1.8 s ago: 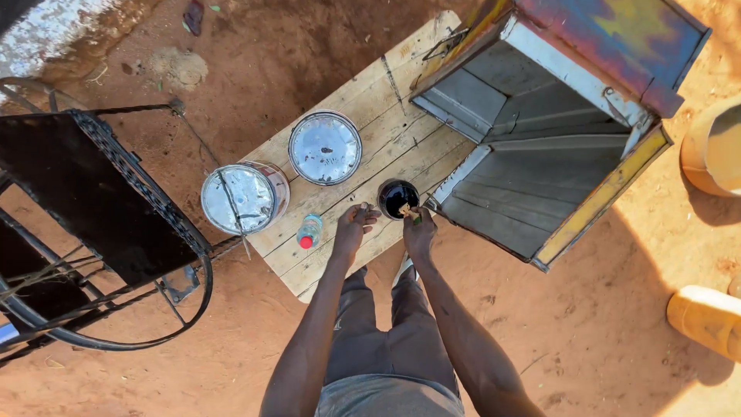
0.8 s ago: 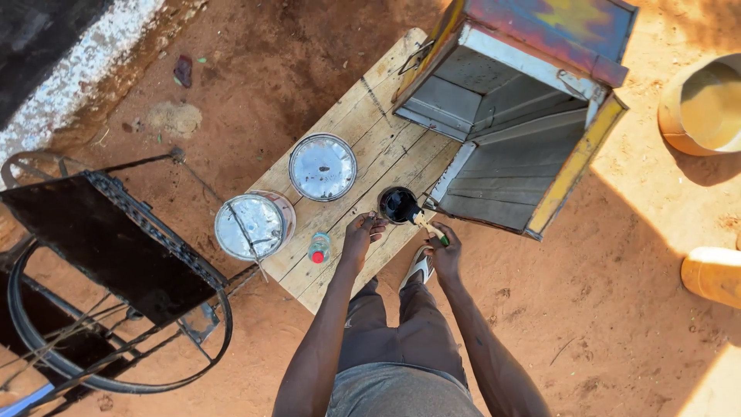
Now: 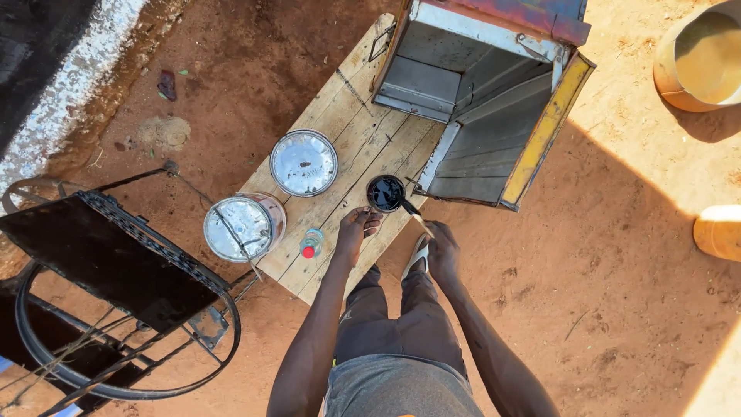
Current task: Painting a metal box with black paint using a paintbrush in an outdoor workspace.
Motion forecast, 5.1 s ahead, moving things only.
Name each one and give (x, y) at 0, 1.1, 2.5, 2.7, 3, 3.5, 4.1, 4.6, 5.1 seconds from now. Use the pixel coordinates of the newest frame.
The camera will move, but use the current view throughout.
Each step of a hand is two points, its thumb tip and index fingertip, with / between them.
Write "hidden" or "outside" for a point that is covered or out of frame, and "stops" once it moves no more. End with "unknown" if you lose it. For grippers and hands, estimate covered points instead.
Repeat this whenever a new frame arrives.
paintbrush with green-tipped wooden handle: (419, 219) (565, 219) (575, 157) (558, 165) (566, 162) (558, 169) (570, 165) (565, 188) (565, 155)
left hand: (367, 210)/(375, 208) (418, 194)/(427, 187) (480, 207)/(491, 185) (480, 205)/(492, 185) (476, 204)/(490, 184) (473, 200)/(492, 185) (471, 196)/(488, 186) (467, 192)/(485, 189) (471, 185)/(486, 184)
right hand: (428, 233)/(424, 221) (592, 237)/(605, 227) (614, 128)/(609, 125) (596, 136)/(590, 133) (605, 137)/(598, 134) (598, 143)/(592, 136) (608, 135)/(606, 124) (585, 167)/(577, 157) (603, 128)/(602, 118)

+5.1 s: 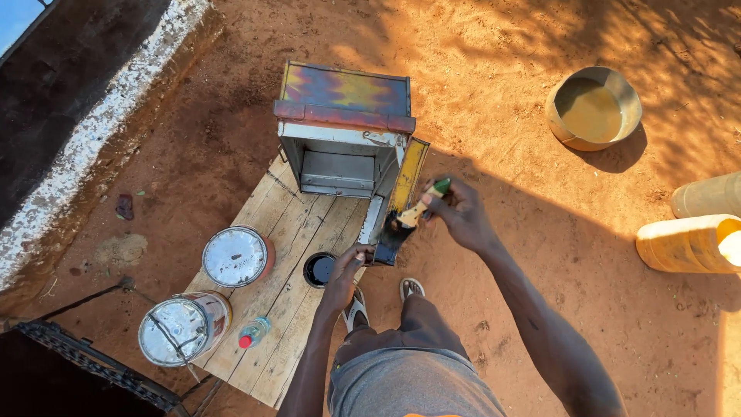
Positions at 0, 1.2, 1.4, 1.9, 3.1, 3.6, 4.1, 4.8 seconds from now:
paintbrush with green-tipped wooden handle: (413, 214) (451, 136) (426, 236) (439, 183) (446, 160) (430, 188) (419, 233) (457, 138)
right hand: (431, 190)/(431, 183) (457, 138)/(458, 133) (436, 224)/(433, 219) (446, 178)/(446, 178) (446, 162)/(449, 159) (432, 190)/(427, 186) (430, 220)/(424, 215) (461, 134)/(459, 134)

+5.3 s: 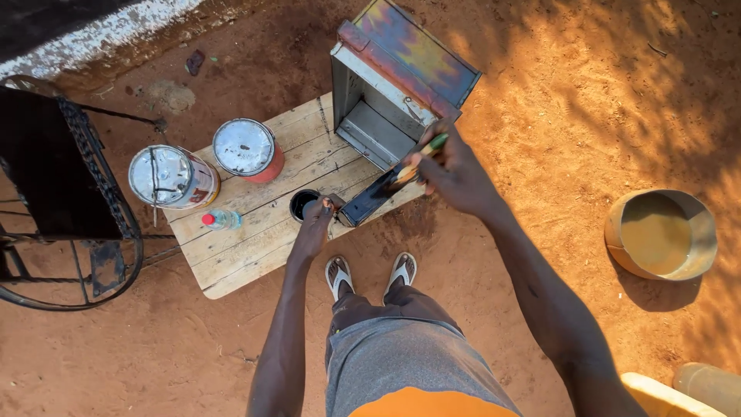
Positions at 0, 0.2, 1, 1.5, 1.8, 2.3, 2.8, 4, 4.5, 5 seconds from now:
paintbrush with green-tipped wooden handle: (411, 169) (414, 165) (466, 138) (446, 133) (458, 131) (476, 131) (481, 124) (404, 148) (372, 181) (376, 187)
right hand: (425, 149)/(428, 140) (420, 145)/(418, 134) (470, 129)/(478, 119) (451, 130)/(454, 121) (463, 128)/(468, 119) (492, 114)/(498, 111) (498, 111)/(504, 113) (409, 137)/(415, 128) (377, 172)/(384, 168) (398, 167)/(402, 163)

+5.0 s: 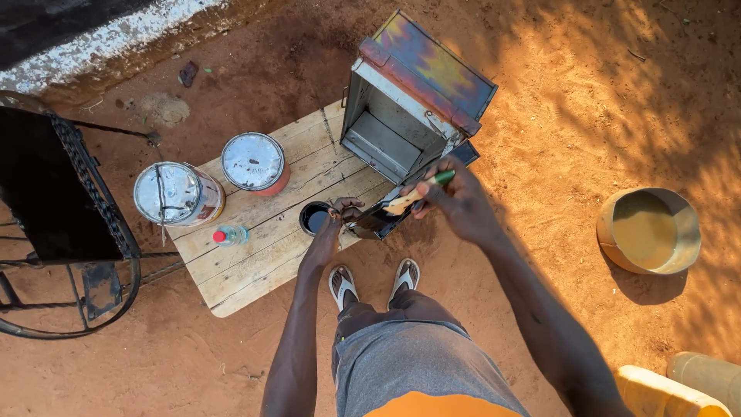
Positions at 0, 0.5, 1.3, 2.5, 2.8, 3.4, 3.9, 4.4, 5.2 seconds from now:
paintbrush with green-tipped wooden handle: (404, 202) (465, 147) (496, 129) (497, 169) (502, 165) (525, 167) (498, 171) (528, 145) (443, 94)
left hand: (341, 204)/(362, 200) (344, 206)/(365, 205) (348, 201)/(366, 216) (338, 199)/(363, 216) (338, 199)/(363, 215) (343, 200)/(361, 215) (340, 203)/(359, 211) (341, 203)/(361, 211) (330, 173)/(355, 179)
right hand: (427, 181)/(429, 176) (478, 148)/(481, 148) (524, 119)/(532, 121) (533, 152)/(538, 153) (534, 155)/(540, 158) (530, 171)/(537, 172) (523, 157)/(530, 158) (556, 137)/(559, 139) (467, 81)/(457, 81)

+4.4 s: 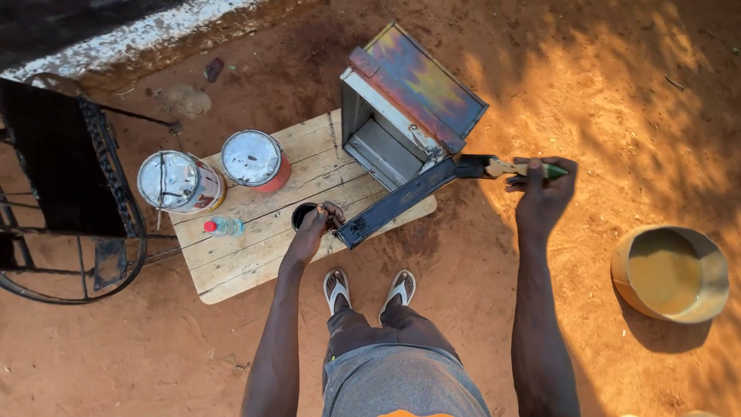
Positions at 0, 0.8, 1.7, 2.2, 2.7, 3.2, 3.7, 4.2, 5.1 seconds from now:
paintbrush with green-tipped wooden handle: (507, 168) (423, 107) (485, 156) (486, 165) (309, 154) (301, 216) (306, 217) (306, 215) (316, 233)
left hand: (322, 205)/(343, 215) (311, 175)/(338, 183) (343, 113)/(352, 85) (340, 108)/(353, 89) (274, 92)/(273, 65) (265, 205)/(267, 202) (265, 211)/(269, 211) (268, 212)/(275, 211) (271, 195)/(278, 195)
right hand: (536, 162)/(539, 165) (446, 97)/(438, 95) (486, 152)/(486, 149) (482, 158)/(481, 158) (314, 163)/(321, 159) (300, 219)/(304, 216) (312, 216)/(312, 215) (310, 220)/(313, 216) (330, 237)/(330, 235)

